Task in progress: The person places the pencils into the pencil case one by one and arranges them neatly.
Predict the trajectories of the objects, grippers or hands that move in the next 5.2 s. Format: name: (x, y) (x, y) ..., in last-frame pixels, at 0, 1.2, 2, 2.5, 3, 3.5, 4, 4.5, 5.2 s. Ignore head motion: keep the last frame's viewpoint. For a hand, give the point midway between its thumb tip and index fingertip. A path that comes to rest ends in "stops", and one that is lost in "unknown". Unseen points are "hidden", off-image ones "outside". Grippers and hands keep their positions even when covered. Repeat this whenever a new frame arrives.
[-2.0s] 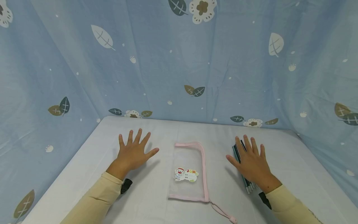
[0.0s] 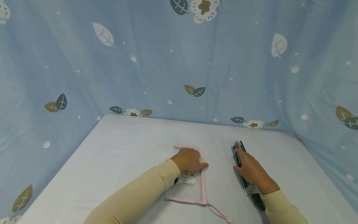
clear mesh pencil case with pink trim: (187, 175) (188, 175) (188, 175) (187, 175) (188, 175) (188, 175) (189, 176) (193, 178) (194, 179)
teal striped pencil: hidden (238, 171) (234, 172) (235, 173) (233, 167) (228, 165) (217, 152) (212, 154) (207, 160)
left hand: (199, 167) (190, 171) (186, 171) (183, 166) (184, 164) (182, 162) (184, 162) (187, 164) (188, 165)
right hand: (234, 161) (233, 162) (228, 163) (229, 165) (229, 163) (225, 160) (216, 147) (212, 148) (209, 148)

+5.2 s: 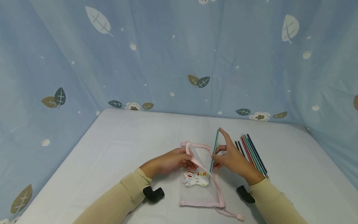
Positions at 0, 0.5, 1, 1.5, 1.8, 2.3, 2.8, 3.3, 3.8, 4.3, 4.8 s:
teal striped pencil: (214, 154) (212, 163) (210, 168) (208, 171) (207, 172) stops
left hand: (194, 161) (194, 162) (193, 160) (190, 156) (188, 160) (185, 159) stops
right hand: (215, 142) (212, 148) (208, 151) (206, 154) (204, 155) (202, 156) (202, 156) (205, 157) (219, 149) (231, 144) (235, 147)

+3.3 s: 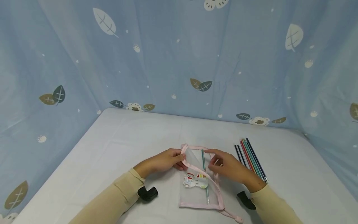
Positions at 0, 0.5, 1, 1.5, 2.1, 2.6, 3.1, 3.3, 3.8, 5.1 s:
black striped pencil: (243, 170) (243, 170) (243, 170) (243, 170) (242, 171) (241, 171) (241, 169) (240, 167) (239, 163) (222, 164)
right hand: (205, 160) (220, 153) (231, 148) (235, 151) (234, 154) (235, 154) (235, 151) (234, 148) (234, 143) (224, 144)

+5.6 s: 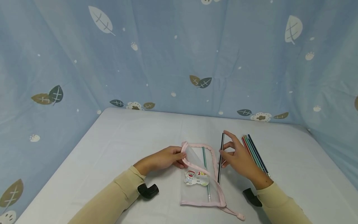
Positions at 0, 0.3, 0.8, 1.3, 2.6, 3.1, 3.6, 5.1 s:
black striped pencil: (221, 162) (220, 164) (217, 167) (216, 169) (210, 175) stops
right hand: (221, 142) (220, 143) (217, 146) (215, 148) (204, 156) (203, 156) (203, 154) (234, 142)

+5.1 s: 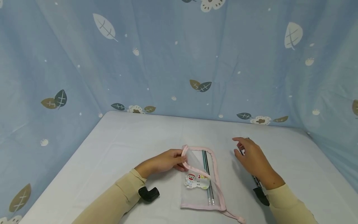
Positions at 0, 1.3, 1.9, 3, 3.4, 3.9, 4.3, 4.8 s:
dark blue striped pencil: (250, 170) (250, 170) (247, 169) (247, 161) (241, 159) (234, 159) (228, 161) (223, 163)
right hand: (234, 146) (243, 151) (240, 155) (243, 141) (241, 139) (236, 139) (230, 142) (224, 145)

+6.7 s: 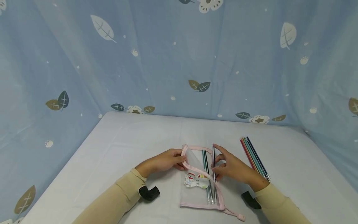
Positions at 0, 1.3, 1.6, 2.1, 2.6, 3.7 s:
right hand: (212, 157) (204, 161) (204, 161) (208, 160) (221, 151) (240, 145)

